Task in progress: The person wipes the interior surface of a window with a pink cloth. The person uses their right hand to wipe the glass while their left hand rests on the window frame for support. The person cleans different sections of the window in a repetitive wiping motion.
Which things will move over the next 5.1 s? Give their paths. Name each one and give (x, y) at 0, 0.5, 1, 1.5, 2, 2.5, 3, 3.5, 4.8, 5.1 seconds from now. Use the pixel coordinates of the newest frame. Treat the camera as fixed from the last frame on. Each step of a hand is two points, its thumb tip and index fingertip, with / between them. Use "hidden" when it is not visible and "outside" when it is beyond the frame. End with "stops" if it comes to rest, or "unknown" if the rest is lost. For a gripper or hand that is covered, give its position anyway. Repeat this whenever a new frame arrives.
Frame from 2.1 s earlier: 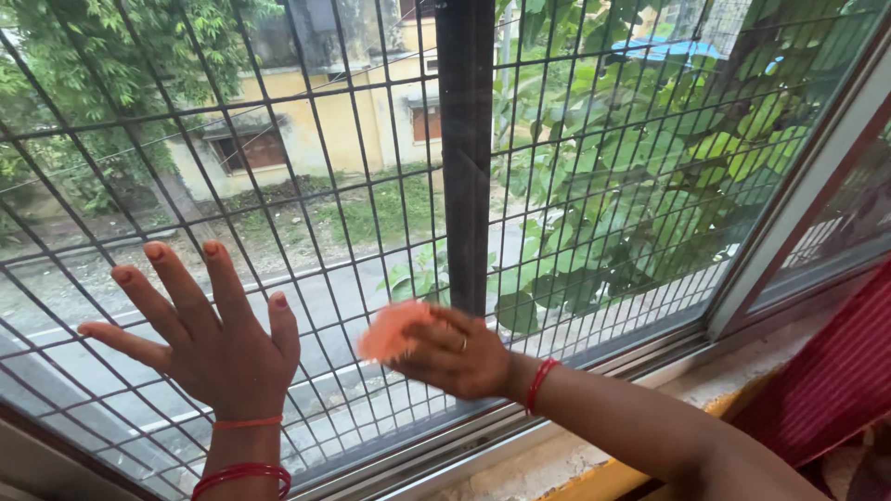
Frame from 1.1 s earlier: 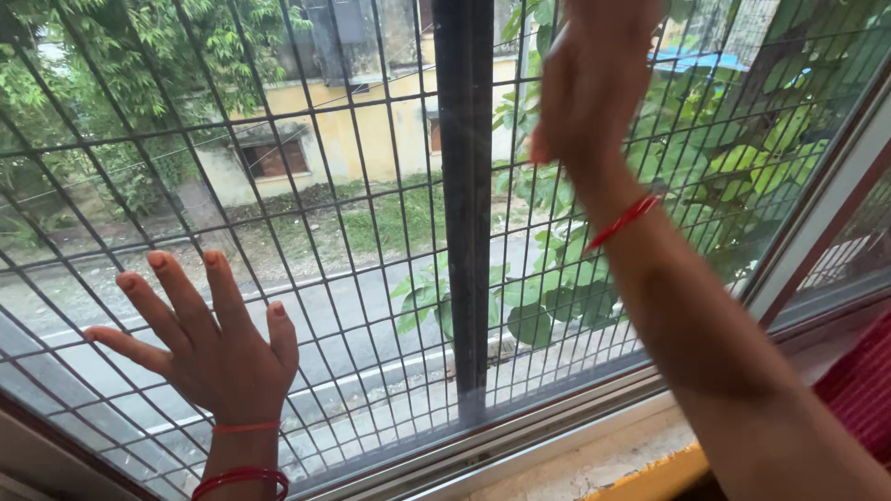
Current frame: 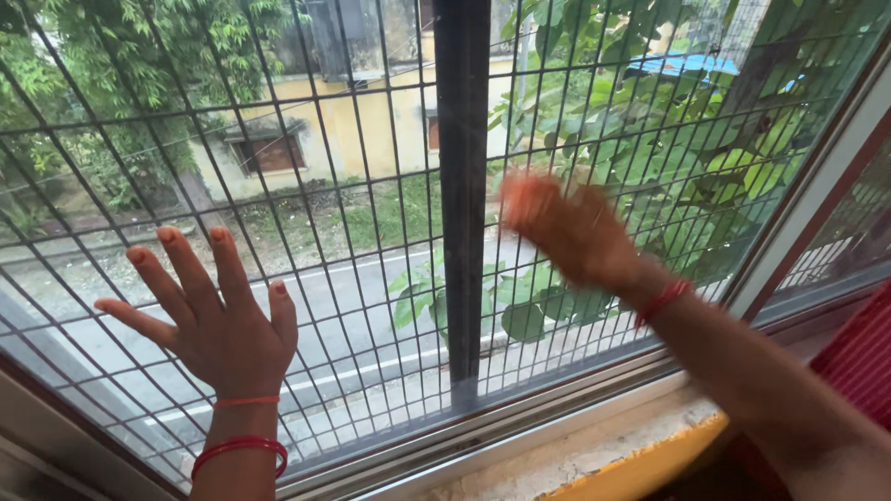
pink cloth: (526, 199) (329, 42) (350, 335) outside (173, 21) (283, 398) (257, 135) hidden hidden hidden
left hand: (275, 283)/(220, 230) (273, 278)/(212, 232) (269, 282)/(208, 233) (261, 294)/(224, 240) (116, 233)/(34, 156) (62, 200)/outside (65, 194)/outside (55, 192)/outside (56, 193)/outside (69, 189)/outside
right hand: (524, 230)/(508, 213) (383, 107)/(343, 66) (364, 375)/(333, 372) (386, 113)/(334, 88) (272, 97)/(190, 40) (307, 416)/(275, 408) (300, 162)/(264, 145) unknown

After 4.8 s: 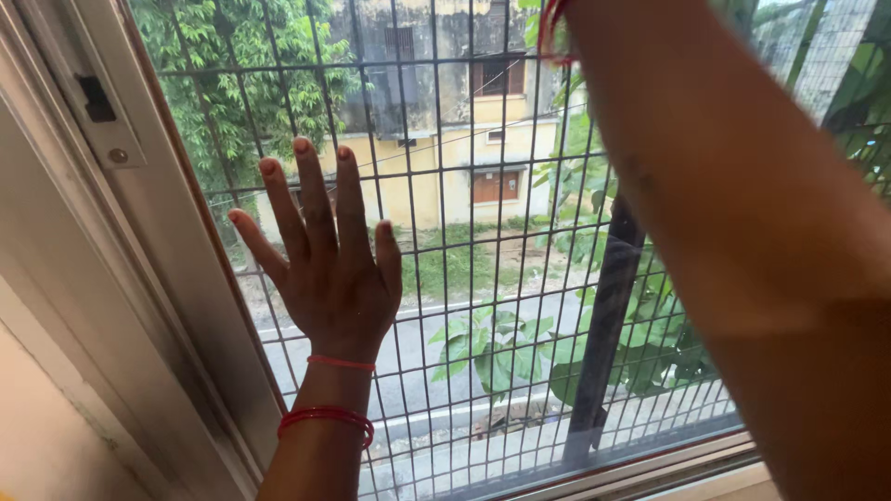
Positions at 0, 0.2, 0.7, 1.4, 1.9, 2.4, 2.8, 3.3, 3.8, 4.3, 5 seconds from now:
pink cloth: hidden hidden hidden outside outside (808, 87) (686, 74) outside (874, 122) (672, 85) outside
left hand: (378, 212)/(343, 151) (384, 210)/(333, 151) (377, 220)/(338, 156) (338, 243)/(298, 179) (511, 212)/(488, 144) (616, 195)/(636, 130) (610, 198)/(628, 132) (594, 198)/(606, 131) (600, 197)/(611, 128) (601, 198)/(607, 133) (602, 195)/(623, 128)

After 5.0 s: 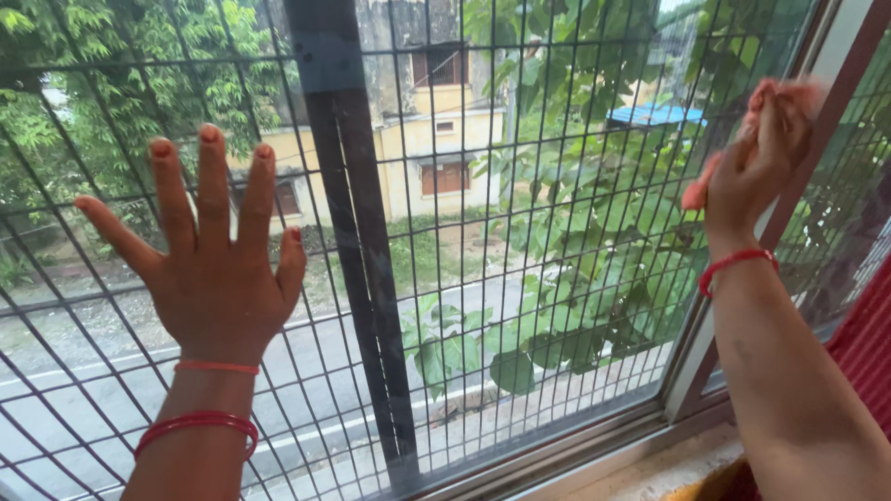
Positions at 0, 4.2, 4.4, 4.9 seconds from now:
pink cloth: (752, 125) outside outside outside
left hand: (286, 224)/(270, 149) outside outside outside
right hand: (750, 120)/(755, 79) outside outside unknown

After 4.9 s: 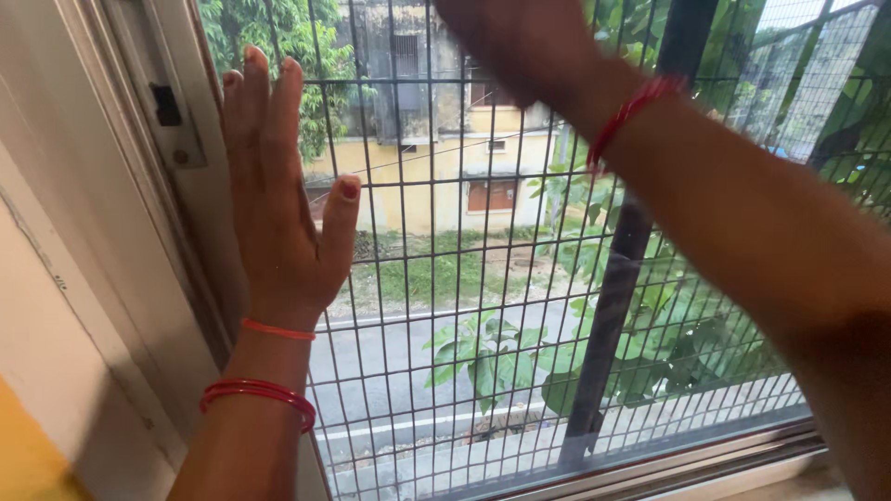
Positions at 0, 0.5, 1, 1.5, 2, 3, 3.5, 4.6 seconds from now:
pink cloth: (368, 226) (440, 249) (506, 269) hidden hidden hidden hidden outside
left hand: (352, 169)/(288, 81) (388, 148)/(323, 74) (468, 165)/(436, 101) (540, 177)/(520, 108) (526, 176)/(512, 102) (687, 166)/(662, 86) (671, 158)/(676, 80) (665, 159)/(667, 79)

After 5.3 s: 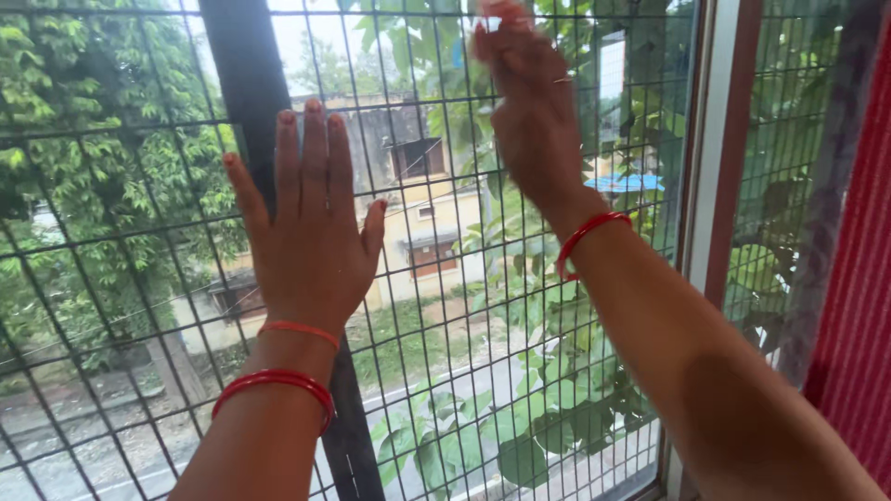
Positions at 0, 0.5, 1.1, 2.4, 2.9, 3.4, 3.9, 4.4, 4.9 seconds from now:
pink cloth: (501, 25) (622, 35) (404, 90) (695, 114) (515, 159) (550, 157) (701, 133) (569, 89) (623, 67)
left hand: (380, 194)/(334, 113) (371, 189)/(320, 112) (369, 193)/(319, 111) (376, 184)/(322, 102) (408, 173)/(360, 95) (389, 178)/(338, 98) (385, 176)/(334, 96) (390, 173)/(340, 95) (385, 193)/(333, 108)
right hand: (516, 86)/(477, 42) (587, 82)/(598, 33) (435, 146)/(390, 96) (672, 153)/(677, 100) (518, 213)/(495, 158) (543, 185)/(522, 157) (669, 176)/(676, 123) (567, 134)/(540, 94) unknown

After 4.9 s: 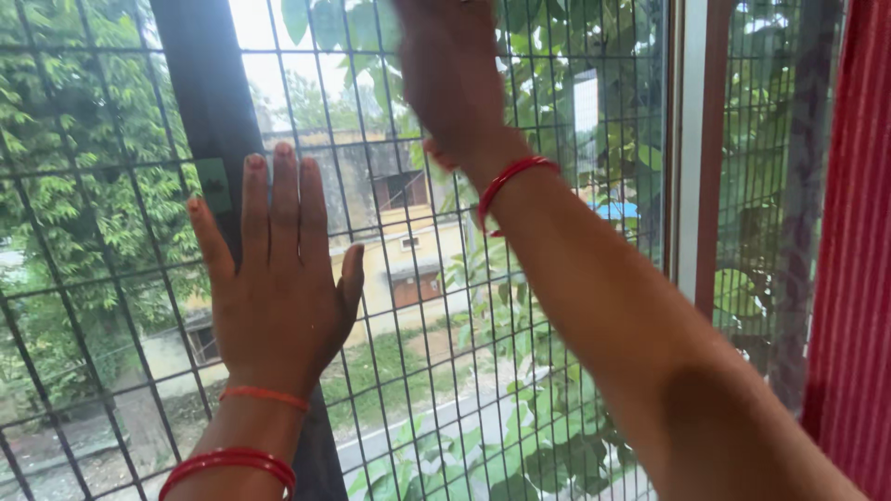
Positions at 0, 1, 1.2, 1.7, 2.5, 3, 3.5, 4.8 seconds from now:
pink cloth: (584, 119) (661, 86) (651, 83) (515, 15) outside outside (565, 94) hidden
left hand: (358, 244)/(305, 163) (369, 254)/(315, 172) (383, 263)/(336, 176) (89, 252)/outside (143, 249)/(56, 159) (155, 256)/(63, 159) (169, 257)/(52, 157) outside

